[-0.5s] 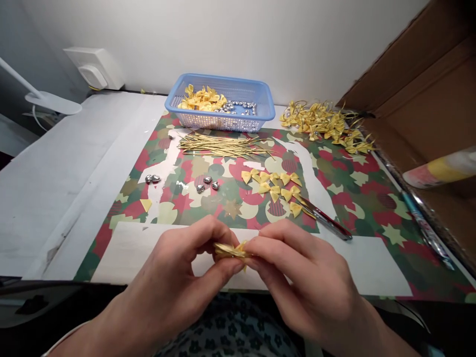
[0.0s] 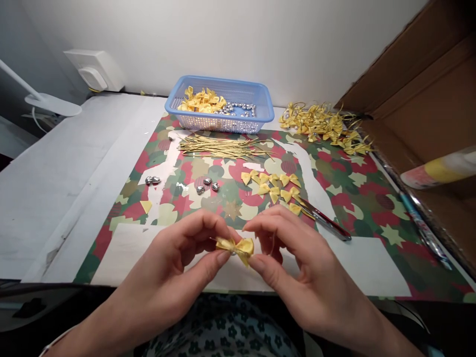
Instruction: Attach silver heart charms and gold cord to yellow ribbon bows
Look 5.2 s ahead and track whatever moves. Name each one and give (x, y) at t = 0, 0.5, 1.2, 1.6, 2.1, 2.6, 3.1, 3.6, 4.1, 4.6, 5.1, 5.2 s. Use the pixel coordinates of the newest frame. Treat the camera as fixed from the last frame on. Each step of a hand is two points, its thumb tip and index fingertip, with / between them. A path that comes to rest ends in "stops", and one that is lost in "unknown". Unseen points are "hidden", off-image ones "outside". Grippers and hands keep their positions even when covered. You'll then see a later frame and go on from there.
yellow ribbon bow with silver charm and gold loop: (238, 248) (241, 240) (242, 240) (241, 241) (242, 239) (233, 235) (233, 229) (230, 231) (233, 236) (237, 231) (228, 235) (228, 223)
thin gold thread: hidden hidden hidden hidden hidden hidden (253, 245) hidden hidden hidden hidden (228, 263)
left hand: (228, 245)/(236, 246) (222, 242)/(232, 244) (222, 240)/(235, 241) (222, 235)/(234, 238) (227, 239)/(235, 237) (219, 232)/(229, 238) (201, 246)/(234, 239) (229, 234)/(222, 228) (220, 236)/(228, 250) (231, 239)/(232, 255) (223, 234)/(227, 248) (220, 230)/(224, 241)
right hand: (254, 248)/(244, 240) (253, 239)/(251, 259) (250, 239)/(245, 259) (248, 238)/(241, 253) (248, 233)/(244, 254) (335, 167)/(351, 129) (265, 217)/(250, 214) (241, 233)/(233, 245) (288, 186)/(278, 209) (184, 337)/(173, 345) (249, 236)/(235, 239) (248, 243)/(231, 245)

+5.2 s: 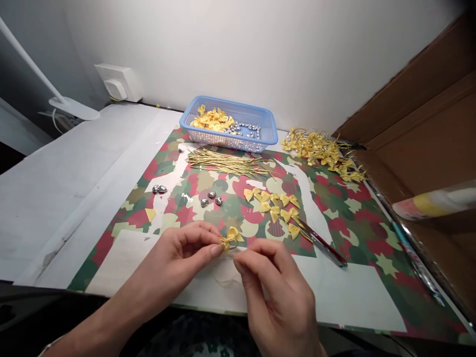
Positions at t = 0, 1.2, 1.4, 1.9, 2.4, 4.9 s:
yellow ribbon bow with silver charm and gold loop: (231, 239) (229, 243) (231, 240) (233, 239) (230, 239) (226, 249)
thin gold thread: (229, 281) (229, 285) (227, 284) (243, 242) (252, 236) hidden
left hand: (223, 245)/(226, 257) (224, 238)/(224, 254) (227, 244)/(229, 258) (234, 242)/(224, 257) (225, 236)/(219, 247) (213, 247)/(226, 254)
right hand: (250, 261)/(233, 262) (245, 248)/(230, 252) (239, 248)/(229, 241) (260, 225)/(257, 238) (285, 216)/(288, 224) unknown

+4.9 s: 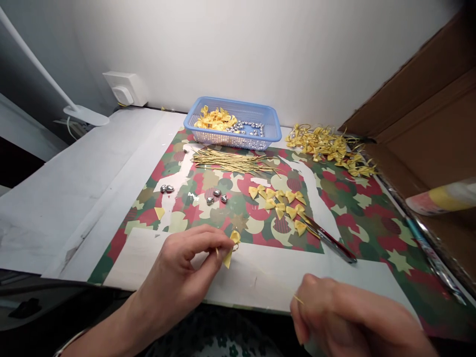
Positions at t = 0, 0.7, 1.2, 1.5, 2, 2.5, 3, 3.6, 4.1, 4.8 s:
yellow ribbon bow with silver charm and gold loop: (233, 245) (215, 233) (239, 246) (243, 249) (241, 240) (237, 237) (244, 243) (248, 238) (262, 250) (252, 261)
red-handled thread snips: (330, 240) (330, 240) (329, 236) (380, 228) (268, 281) (262, 253) (258, 248) (282, 244) hidden hidden
thin gold thread: hidden hidden (278, 242) (288, 241) (287, 240) (284, 238) (286, 237) hidden hidden hidden
left hand: (220, 242)/(233, 249) (213, 234)/(216, 235) (233, 250)/(237, 241) (244, 249)/(244, 242) (240, 241)/(235, 236) (237, 237)/(233, 234) (240, 247)/(238, 244) (240, 242)/(244, 237) (248, 247)/(266, 234) (265, 250)/(265, 243)

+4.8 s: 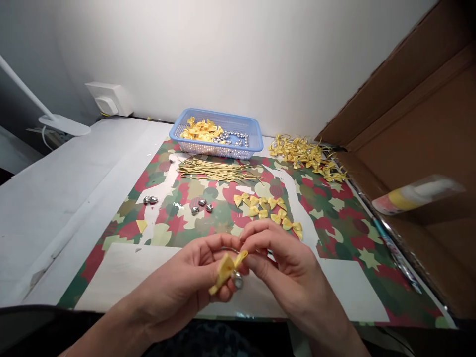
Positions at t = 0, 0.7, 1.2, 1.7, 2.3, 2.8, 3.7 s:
yellow ribbon bow with silver charm and gold loop: (231, 270) (230, 258) (238, 264) (237, 287) (254, 275) (257, 221) (265, 239)
left hand: (242, 258)/(244, 251) (230, 237)/(225, 252) (230, 263)/(231, 243) (203, 244)/(214, 239) (251, 240)/(257, 268) (258, 222)/(257, 219) (265, 233)/(260, 249)
right hand: (244, 254)/(241, 266) (241, 251)/(238, 262) (241, 244)/(241, 270) (245, 266)/(244, 294) (260, 237)/(253, 240) (262, 200)/(262, 215) (280, 248)/(288, 262)

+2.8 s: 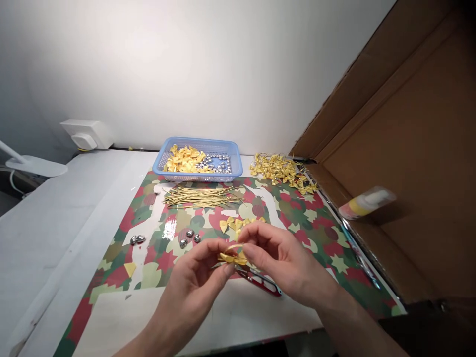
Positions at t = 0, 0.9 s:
yellow ribbon bow with silver charm and gold loop: (236, 259) (239, 284)
left hand: (237, 258)/(237, 254) (240, 276)/(237, 291)
right hand: (238, 241)/(240, 251) (249, 293)/(255, 305)

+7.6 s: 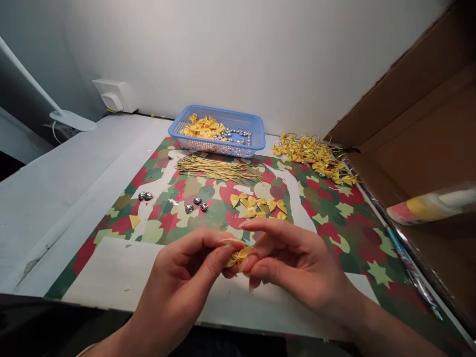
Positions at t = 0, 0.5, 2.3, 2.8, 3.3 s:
right hand: (247, 268)/(239, 226) (247, 259)/(239, 216) (325, 154)/(327, 150) (300, 239)/(289, 240) (285, 242)/(288, 233)

